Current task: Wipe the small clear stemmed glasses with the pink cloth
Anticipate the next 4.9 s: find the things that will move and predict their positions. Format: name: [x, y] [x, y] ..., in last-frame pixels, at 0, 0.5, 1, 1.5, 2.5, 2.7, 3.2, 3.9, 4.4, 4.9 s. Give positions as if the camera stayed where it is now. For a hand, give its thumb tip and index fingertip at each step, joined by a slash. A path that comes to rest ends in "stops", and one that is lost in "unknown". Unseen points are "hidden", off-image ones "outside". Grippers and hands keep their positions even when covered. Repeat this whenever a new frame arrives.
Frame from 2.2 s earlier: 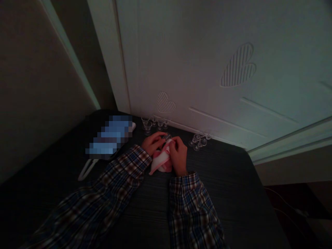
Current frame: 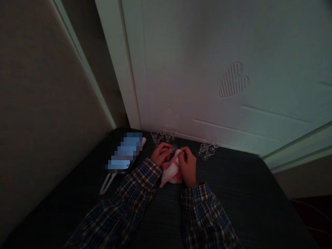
left hand: [173, 150]/[172, 148] [174, 152]/[174, 150] [173, 149]/[176, 151] [174, 150]/[176, 152] [175, 151]/[176, 151] [175, 152]/[176, 151] [176, 153]/[176, 151] [176, 153]/[176, 151] [176, 151]/[177, 151] [176, 152]/[176, 154]

